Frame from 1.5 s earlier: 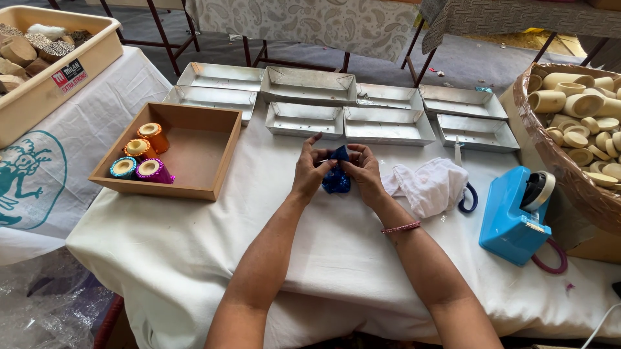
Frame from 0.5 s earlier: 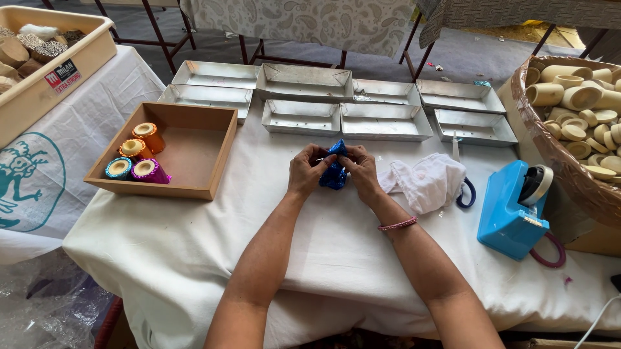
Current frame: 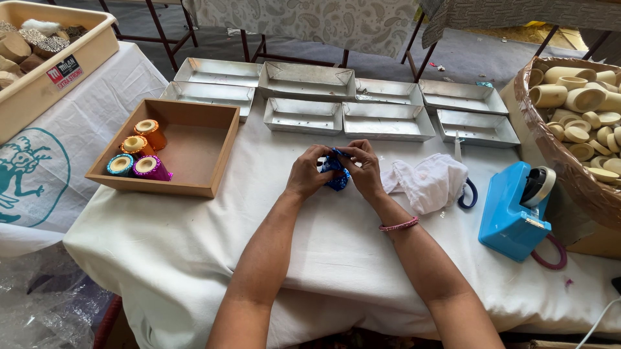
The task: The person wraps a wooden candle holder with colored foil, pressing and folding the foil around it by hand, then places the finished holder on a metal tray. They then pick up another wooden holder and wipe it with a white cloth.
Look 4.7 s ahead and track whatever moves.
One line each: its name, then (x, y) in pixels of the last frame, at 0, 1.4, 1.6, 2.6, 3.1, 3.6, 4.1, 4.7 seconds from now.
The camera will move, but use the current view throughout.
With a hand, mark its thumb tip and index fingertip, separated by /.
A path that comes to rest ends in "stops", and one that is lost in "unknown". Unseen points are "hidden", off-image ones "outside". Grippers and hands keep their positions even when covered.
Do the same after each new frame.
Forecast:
left hand: (336, 173)/(333, 154) (342, 168)/(339, 155) (340, 164)/(336, 151) (337, 168)/(334, 155) (334, 166)/(331, 153) (339, 172)/(329, 132) (337, 170)/(334, 141) (339, 161)/(330, 152)
right hand: (340, 158)/(336, 149) (407, 160)/(415, 144) (518, 191)/(532, 185) (542, 218)/(538, 221) (517, 245)/(523, 245) (347, 168)/(347, 148) (335, 161)/(351, 135) (344, 166)/(344, 143)

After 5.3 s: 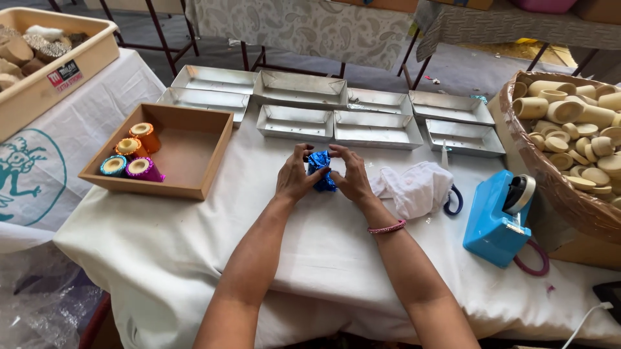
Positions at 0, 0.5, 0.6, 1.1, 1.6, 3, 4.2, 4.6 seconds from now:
blue foil-wrapped candle holder: (321, 170) (326, 175) (326, 175) (326, 153) (318, 162) (318, 157) (317, 163) (318, 163)
left hand: (328, 169)/(309, 148) (329, 182)/(321, 144) (327, 183)/(321, 144) (322, 169)/(309, 133) (307, 168)/(313, 144) (323, 180)/(316, 156) (323, 182)/(312, 146) (326, 181)/(313, 146)
right hand: (334, 171)/(332, 145) (337, 158)/(342, 145) (338, 159)/(342, 147) (332, 163)/(345, 138) (316, 177)/(327, 161) (321, 174)/(323, 168) (321, 177)/(329, 165) (324, 179)/(323, 169)

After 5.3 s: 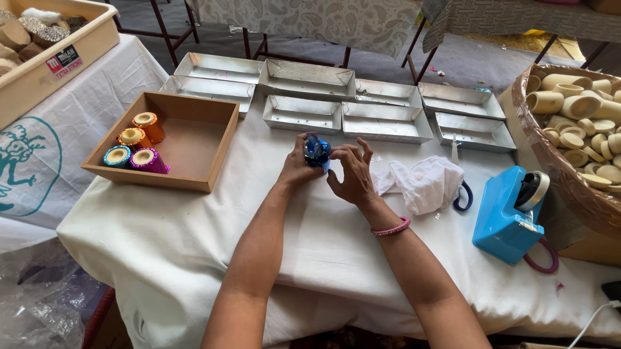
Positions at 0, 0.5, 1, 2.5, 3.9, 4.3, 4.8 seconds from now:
left hand: (326, 169)/(311, 133) (324, 171)/(312, 133) (324, 171)/(313, 133) (326, 170)/(315, 133) (330, 172)/(324, 163) (329, 170)/(324, 160) (330, 172)/(326, 156)
right hand: (331, 173)/(329, 157) (333, 174)/(331, 155) (335, 173)/(335, 152) (329, 178)/(328, 154) (330, 179)/(324, 156) (341, 173)/(327, 150) (346, 168)/(335, 140)

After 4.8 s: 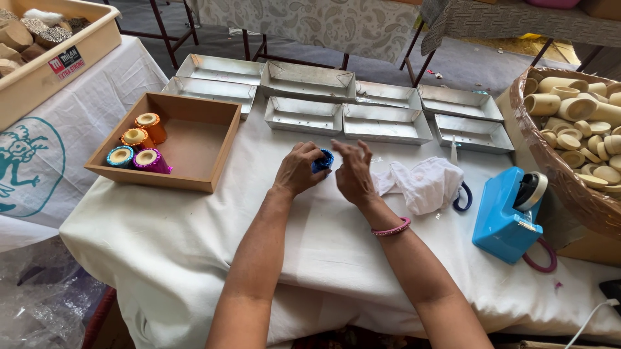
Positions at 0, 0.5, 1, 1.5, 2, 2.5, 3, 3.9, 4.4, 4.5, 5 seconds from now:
left hand: (329, 172)/(324, 156) (329, 172)/(323, 162) (328, 170)/(321, 162) (331, 169)/(323, 160) (328, 172)/(321, 157) (324, 169)/(320, 152) (323, 167)/(319, 157) (330, 172)/(322, 145) (334, 169)/(322, 145) (332, 169)/(321, 144) (323, 169)/(315, 146)
right hand: (345, 168)/(334, 141) (445, 142)/(452, 113) (564, 157)/(585, 145) (550, 129)/(576, 138) (330, 147)/(324, 141) (326, 159)/(322, 150) (327, 160)/(328, 149) (331, 157)/(331, 148) (326, 160)/(327, 146) (326, 157)/(326, 141) (320, 161)/(320, 144)

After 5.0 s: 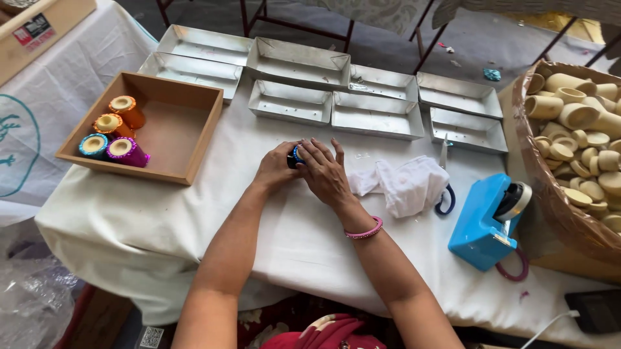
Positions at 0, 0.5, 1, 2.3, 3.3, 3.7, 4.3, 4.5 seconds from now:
blue foil-wrapped candle holder: (295, 157) (307, 160) (327, 89) (324, 67) stops
small round wooden insert: (306, 151) (308, 151) (324, 76) (326, 57) stops
orange foil-wrapped candle holder: (127, 111) (127, 111) (127, 111) (127, 111) (318, 55) (320, 61) (305, 64) (305, 64)
left hand: (304, 169)/(298, 144) (294, 157)/(308, 141) (305, 130)/(303, 114) (314, 122)/(313, 102) (314, 137)/(310, 109) (314, 135)/(312, 112) (305, 133)/(298, 113) (302, 132)/(294, 112)
right hand: (299, 164)/(300, 146) (303, 167)/(303, 150) (320, 88)/(328, 68) (174, 91)/(156, 65) (323, 63)/(332, 34) (325, 71)/(333, 47) (503, 79)/(536, 63) (573, 150)/(620, 143)

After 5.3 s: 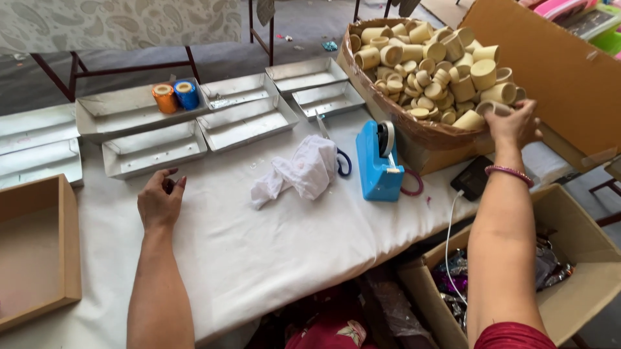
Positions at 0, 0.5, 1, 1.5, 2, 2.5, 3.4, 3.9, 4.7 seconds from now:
plain wooden candle holder: (496, 112) (240, 148) (200, 180) (207, 185) (218, 180) (212, 176) (205, 177) (216, 173) (216, 172)
white cloth: (302, 170) (302, 170) (302, 170) (233, 165) (226, 191) (228, 182) (212, 185) (229, 183) (228, 163)
left hand: (184, 179)/(175, 172) (213, 165)/(219, 160) (205, 174)/(191, 168) (190, 166)/(193, 169) (203, 165)/(204, 165) (201, 168)/(203, 162) (180, 162)/(206, 177) (216, 167)/(211, 160) (211, 166)/(201, 160)
right hand: (486, 110)/(519, 103) (240, 157)/(247, 128) (247, 176)/(257, 149) (245, 169)/(239, 161) (231, 184)/(220, 170) (223, 180)/(226, 164) (221, 193)/(213, 182) (228, 170)/(236, 153) (236, 173)/(234, 160)

